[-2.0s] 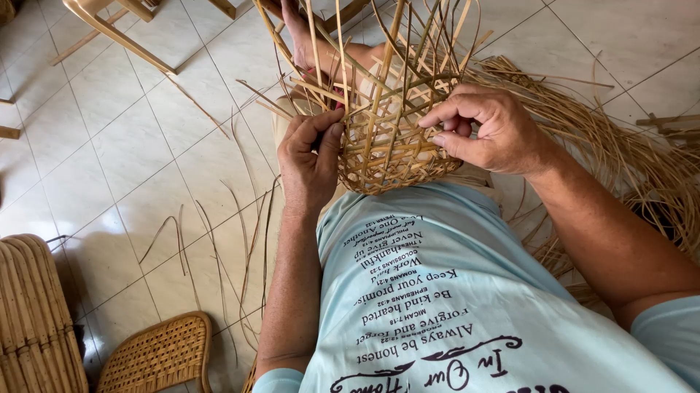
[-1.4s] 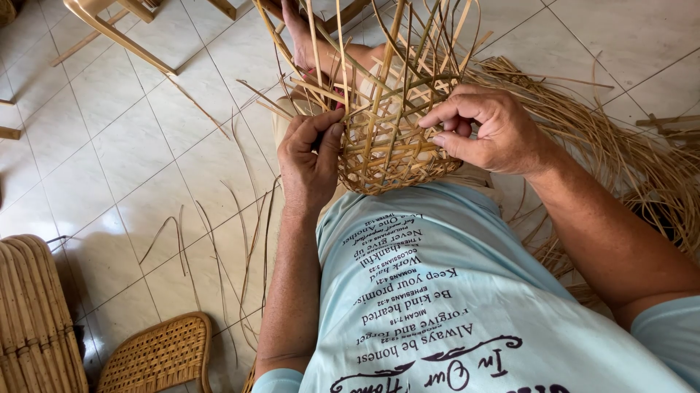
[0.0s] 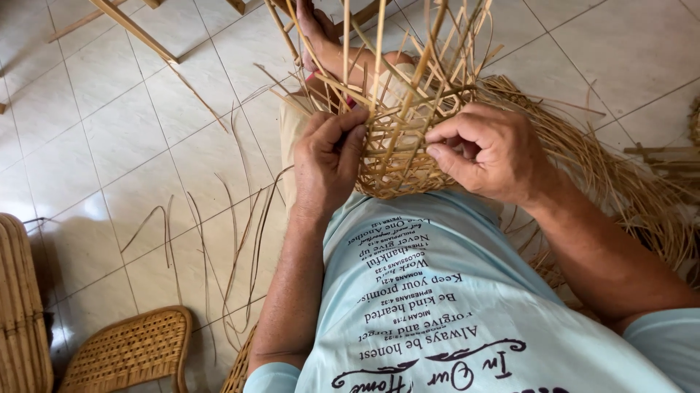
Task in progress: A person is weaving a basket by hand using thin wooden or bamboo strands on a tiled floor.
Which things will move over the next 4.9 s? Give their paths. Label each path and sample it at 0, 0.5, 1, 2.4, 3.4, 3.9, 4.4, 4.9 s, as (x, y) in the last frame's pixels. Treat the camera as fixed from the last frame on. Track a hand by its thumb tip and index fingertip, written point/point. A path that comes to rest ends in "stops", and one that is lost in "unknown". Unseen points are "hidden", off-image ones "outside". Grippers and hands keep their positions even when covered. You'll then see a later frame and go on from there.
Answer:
partly woven bamboo basket: (405, 147) (391, 153) (397, 149) (386, 149) (379, 152) (381, 153) (386, 153) (387, 156)
left hand: (361, 126)/(363, 112) (355, 121)/(364, 122) (381, 126)/(381, 115) (337, 145)/(338, 146) (339, 127)/(332, 127) (353, 137)/(345, 131) (365, 149)/(349, 151) (368, 147)/(351, 150)
right hand: (437, 148)/(432, 139) (408, 131)/(398, 110) (423, 118)/(406, 118) (398, 126)/(396, 111) (390, 149)/(390, 136) (390, 152)/(389, 125) (392, 145)/(388, 124) (388, 156)/(387, 129)

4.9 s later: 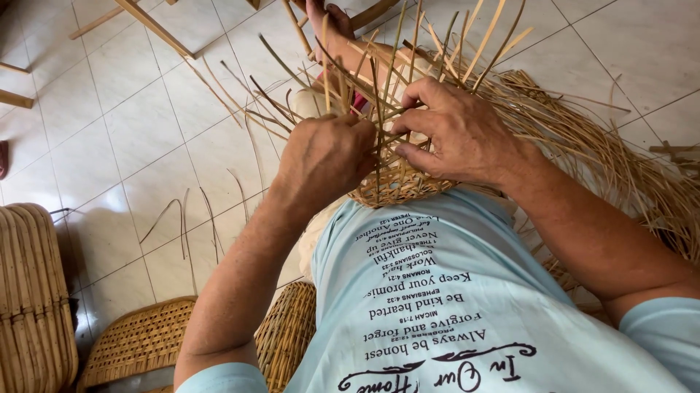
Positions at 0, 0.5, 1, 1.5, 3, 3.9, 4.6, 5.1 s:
partly woven bamboo basket: (396, 153) (399, 151) (397, 153) (386, 147) (387, 152) (387, 146) (373, 144) (378, 133)
left hand: (377, 144)/(360, 146) (369, 156)/(368, 158) (370, 175)/(367, 160) (364, 151)/(355, 146) (370, 145)/(363, 137) (377, 161)/(381, 148) (426, 206)/(453, 191) (320, 161)/(318, 161)
right hand: (397, 152)/(397, 125) (391, 147)/(391, 124) (393, 149)/(394, 136) (405, 153)/(385, 119) (409, 151)/(387, 125) (390, 177)/(395, 146) (390, 170)/(382, 138) (391, 152)/(390, 103)

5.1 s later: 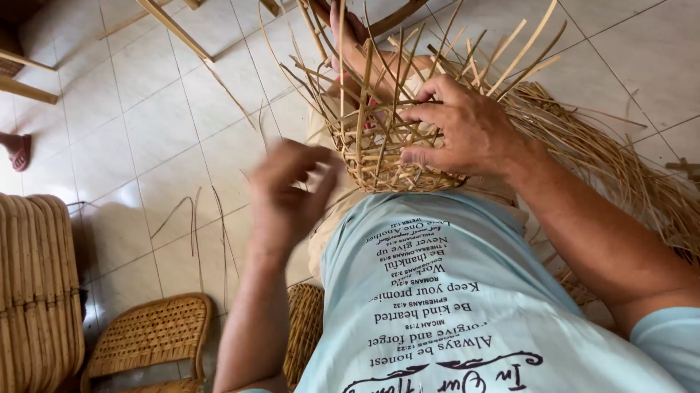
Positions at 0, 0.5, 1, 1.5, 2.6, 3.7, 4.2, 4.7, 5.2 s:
partly woven bamboo basket: (394, 140) (393, 148) (400, 148) (389, 142) (425, 153) (395, 154) (398, 155) (398, 163) (404, 160)
left hand: (338, 165)/(336, 164) (371, 140)/(354, 132) (384, 145)/(371, 151) (367, 148)/(363, 155) (400, 113)/(400, 120) (359, 130)/(357, 130) (338, 108)/(322, 97) (386, 160)/(387, 150) (386, 155)/(386, 141)
right hand: (406, 158)/(407, 111) (405, 158)/(398, 124) (402, 157)/(406, 104) (428, 7)/(413, 22) (443, 78)/(432, 99) (419, 167)/(418, 124) (416, 151)/(413, 127) (405, 154)/(401, 133) (408, 154)/(402, 134)

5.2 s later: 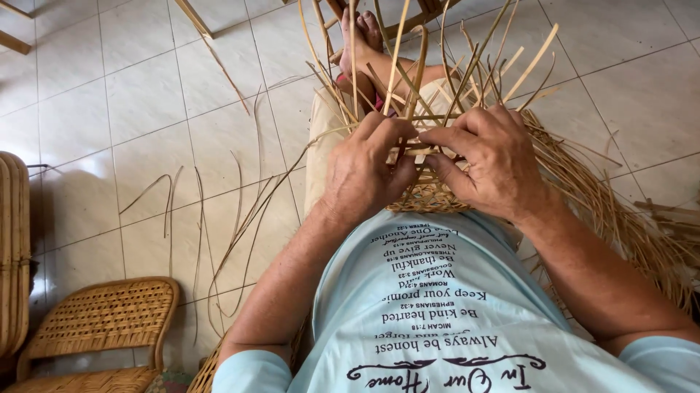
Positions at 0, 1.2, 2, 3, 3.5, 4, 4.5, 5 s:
partly woven bamboo basket: (427, 162) (454, 169) (446, 158) (450, 160) (424, 158) (418, 162) (434, 161) (444, 160)
left hand: (410, 154)/(414, 140) (425, 152)/(432, 142) (434, 155)/(435, 138) (438, 143)/(425, 140) (400, 126)/(371, 122) (405, 130)/(336, 55) (417, 129)/(409, 125) (402, 141)/(403, 132)
right hand: (430, 157)/(425, 136) (432, 143)/(441, 146) (431, 42)/(438, 39) (452, 88)/(435, 86) (419, 175)/(437, 113) (412, 176)/(432, 125) (448, 154)/(471, 118) (481, 148)/(503, 95)

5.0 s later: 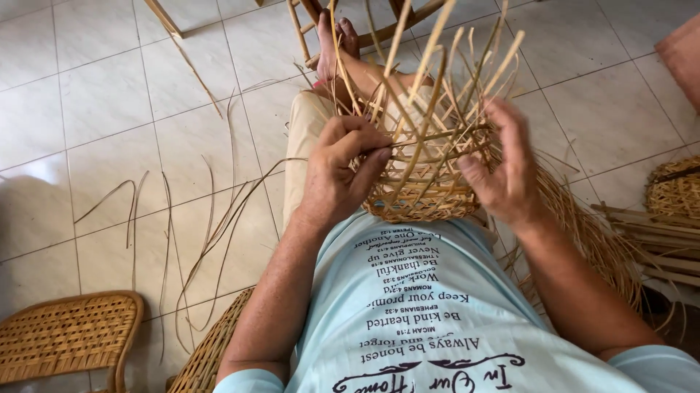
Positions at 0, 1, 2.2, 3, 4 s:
left hand: (387, 147)/(388, 138) (402, 165)/(404, 137) (401, 140)/(428, 118) (415, 144)/(389, 139) (408, 144)/(386, 126)
right hand: (461, 154)/(481, 104) (452, 162)/(471, 128) (436, 156)/(423, 131) (434, 148)/(417, 130) (419, 151)/(424, 129)

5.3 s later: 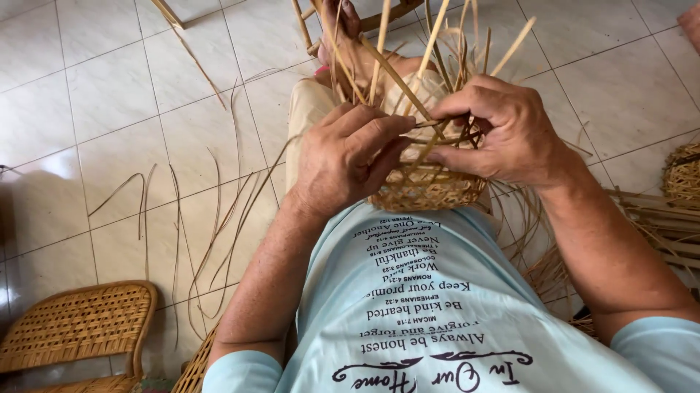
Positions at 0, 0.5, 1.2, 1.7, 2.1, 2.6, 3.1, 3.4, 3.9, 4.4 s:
left hand: (410, 140)/(409, 124) (415, 144)/(420, 126) (397, 145)/(392, 134) (368, 118)/(370, 118) (407, 119)/(421, 75) (454, 119)/(436, 41) (340, 173)/(364, 197) (294, 200)/(308, 116) (429, 147)/(431, 134) (432, 131)/(425, 132)
right hand: (428, 154)/(437, 120) (466, 151)/(476, 98) (461, 135)/(457, 124) (449, 132)/(454, 131) (449, 134)/(447, 130) (453, 128)/(453, 128) (451, 123)/(448, 122) (449, 131)/(449, 130) (450, 144)/(460, 111) (465, 130)/(486, 66)

